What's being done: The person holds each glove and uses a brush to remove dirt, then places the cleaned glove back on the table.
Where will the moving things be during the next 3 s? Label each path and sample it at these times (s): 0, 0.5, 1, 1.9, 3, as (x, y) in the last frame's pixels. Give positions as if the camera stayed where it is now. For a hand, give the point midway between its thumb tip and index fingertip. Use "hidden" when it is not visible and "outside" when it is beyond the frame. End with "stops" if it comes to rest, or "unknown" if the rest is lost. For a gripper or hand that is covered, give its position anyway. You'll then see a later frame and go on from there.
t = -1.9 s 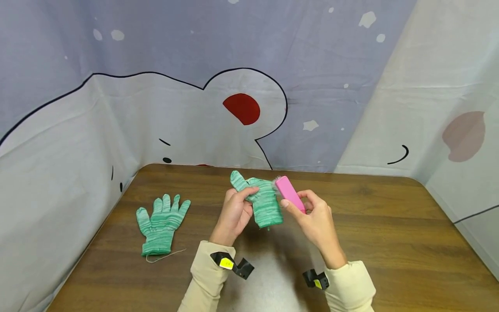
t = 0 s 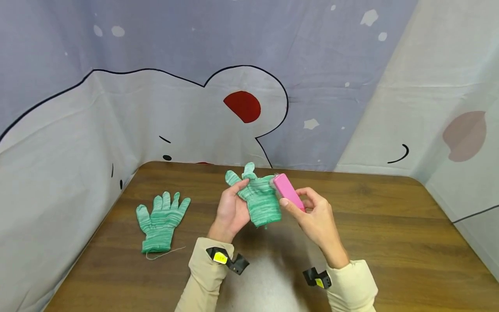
green knit glove: (260, 197) (261, 198) (261, 197) (260, 198) (219, 209)
pink cleaning brush: (288, 192) (291, 191) (290, 192) (296, 194) (348, 194)
left hand: (252, 178) (252, 178) (251, 177) (251, 180) (226, 196)
right hand: (287, 198) (290, 197) (288, 198) (295, 200) (352, 197)

